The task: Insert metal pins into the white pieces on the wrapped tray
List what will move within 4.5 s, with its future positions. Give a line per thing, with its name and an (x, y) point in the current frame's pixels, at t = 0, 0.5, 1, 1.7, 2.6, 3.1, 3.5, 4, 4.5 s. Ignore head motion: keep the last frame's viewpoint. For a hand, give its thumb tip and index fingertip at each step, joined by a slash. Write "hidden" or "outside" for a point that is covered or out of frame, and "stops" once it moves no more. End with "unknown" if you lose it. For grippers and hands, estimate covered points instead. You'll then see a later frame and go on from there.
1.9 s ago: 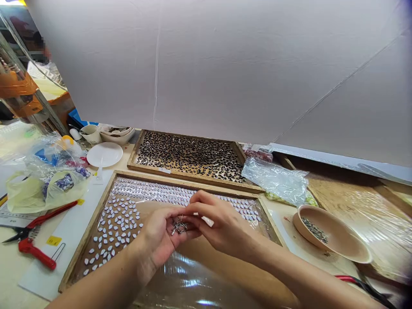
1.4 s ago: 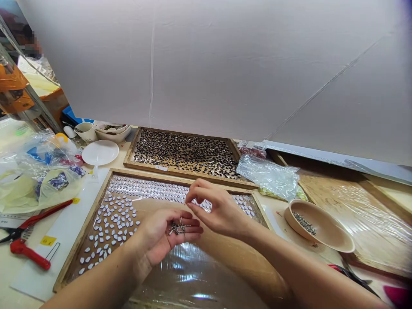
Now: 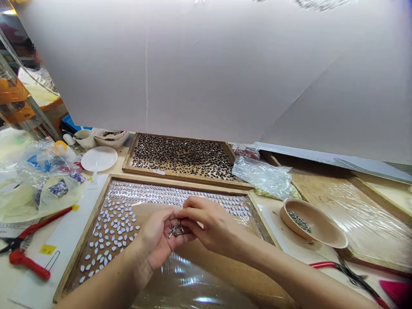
bunch of small metal pins: (176, 229) (175, 235) (184, 236) (184, 240) (178, 236) (177, 230) (176, 232) (177, 233) (178, 237)
left hand: (178, 211)/(189, 213) (181, 215)/(186, 219) (189, 219)/(199, 221) (197, 225)/(202, 228) (188, 221)/(195, 226) (183, 218)/(188, 221) (183, 218)/(188, 220) (184, 219)/(191, 222) (189, 223)/(196, 228)
right hand: (188, 218)/(178, 221) (186, 229)/(183, 232) (192, 224)/(190, 227) (198, 224)/(195, 227) (198, 195)/(196, 198) (186, 189)/(185, 194) (184, 190)/(183, 194) (190, 203)/(187, 206) (192, 221)/(192, 226)

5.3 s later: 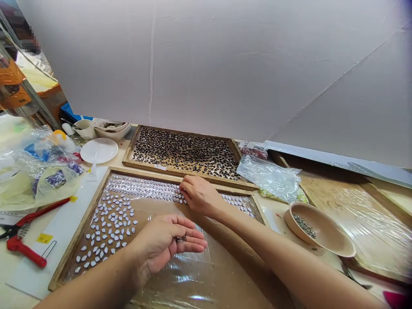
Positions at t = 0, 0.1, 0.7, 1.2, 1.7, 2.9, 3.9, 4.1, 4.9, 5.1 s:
bunch of small metal pins: (181, 238) (181, 238) (173, 225) (173, 228) (175, 229) (178, 233) (179, 239) (180, 241) (175, 229) (175, 230)
left hand: (191, 231)/(194, 226) (191, 231)/(194, 226) (177, 209)/(188, 213) (172, 205)/(186, 212) (184, 218)/(194, 216) (188, 223)/(192, 221) (193, 238)/(195, 225) (190, 236)/(194, 224) (184, 214)/(194, 216) (181, 213)/(189, 214)
right hand: (182, 189)/(183, 193) (182, 189)/(183, 193) (190, 195)/(184, 196) (182, 221)/(174, 224) (194, 220)/(187, 223) (185, 195)/(183, 197) (190, 201)/(186, 204) (186, 199)/(182, 201) (194, 208)/(186, 210) (189, 225)/(178, 225)

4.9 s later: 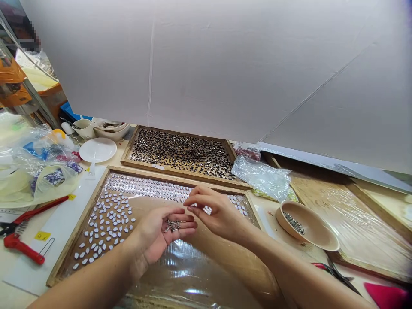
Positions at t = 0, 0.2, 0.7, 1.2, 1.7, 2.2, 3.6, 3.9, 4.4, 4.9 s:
bunch of small metal pins: (172, 225) (171, 225) (174, 230) (175, 231) (175, 232) (176, 232) (171, 230) (174, 234) stops
left hand: (181, 210)/(190, 211) (177, 209)/(185, 210) (182, 214)/(189, 216) (191, 220)/(198, 225) (189, 232)/(188, 220) (186, 221)/(189, 221) (184, 220)/(193, 217) (189, 220)/(195, 223) (186, 231)/(190, 222) (188, 228)/(191, 223)
right hand: (189, 204)/(183, 206) (185, 221)/(175, 220) (189, 226)/(184, 229) (191, 216)/(188, 221) (192, 189)/(190, 192) (185, 183)/(183, 187) (188, 216)/(182, 219) (191, 219)/(186, 224) (187, 188)/(184, 191) (183, 188)/(180, 191)

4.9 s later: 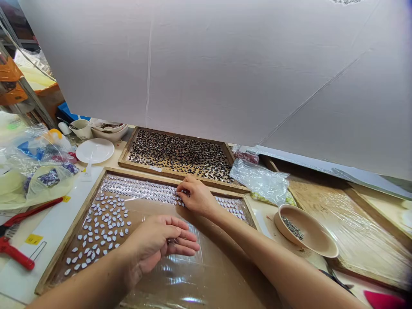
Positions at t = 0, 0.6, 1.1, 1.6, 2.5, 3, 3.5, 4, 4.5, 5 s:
bunch of small metal pins: (172, 240) (165, 228) (164, 223) (168, 228) (167, 228) hidden hidden hidden (169, 231) (175, 242)
left hand: (184, 233)/(187, 228) (173, 211)/(182, 215) (169, 206)/(181, 211) (172, 209)/(185, 214) (170, 208)/(185, 217) (179, 241)/(184, 218) (182, 229)/(184, 218) (180, 225)/(182, 215) (170, 207)/(182, 215) (182, 221)/(190, 223)

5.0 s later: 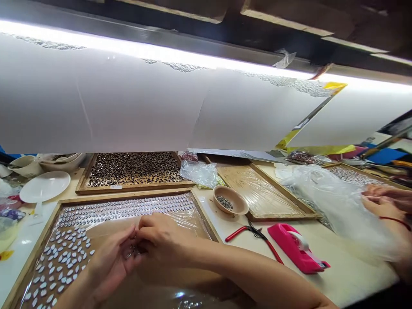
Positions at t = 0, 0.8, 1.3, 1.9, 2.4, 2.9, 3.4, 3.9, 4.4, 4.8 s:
bunch of small metal pins: (133, 251) (137, 245) hidden hidden (131, 247) (130, 240) (130, 242) (131, 243) (132, 249) (133, 247)
left hand: (137, 229)/(145, 228) (143, 230)/(152, 229) (149, 236)/(149, 237) (140, 246)/(141, 231) (140, 233)/(143, 231) (133, 224)/(141, 227) (127, 219)/(137, 221) (138, 232)/(143, 227) (140, 234)/(145, 232) (139, 232)/(145, 231)
right hand: (141, 245)/(136, 245) (147, 238)/(142, 241) (146, 235)/(139, 239) (150, 209)/(146, 212) (146, 211)/(142, 214) (145, 209)/(141, 211) (135, 232)/(129, 237) (147, 214)/(142, 217) (144, 204)/(147, 208) (142, 202)/(144, 206)

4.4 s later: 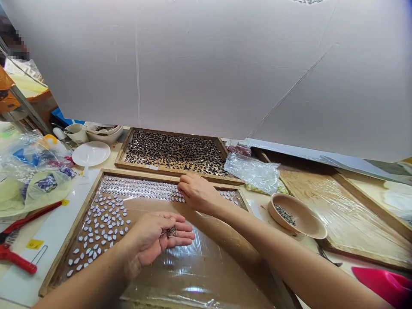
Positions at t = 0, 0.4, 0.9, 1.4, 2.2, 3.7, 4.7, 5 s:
left hand: (180, 220)/(186, 220) (179, 217)/(186, 219) (172, 209)/(185, 214) (164, 200)/(182, 208) (179, 212)/(186, 214) stops
right hand: (181, 189)/(183, 193) (179, 186)/(180, 190) (181, 190)/(176, 193) (176, 214)/(166, 218) (182, 210)/(178, 214) (186, 191)/(180, 191) (184, 228)/(177, 227) (183, 225)/(181, 226)

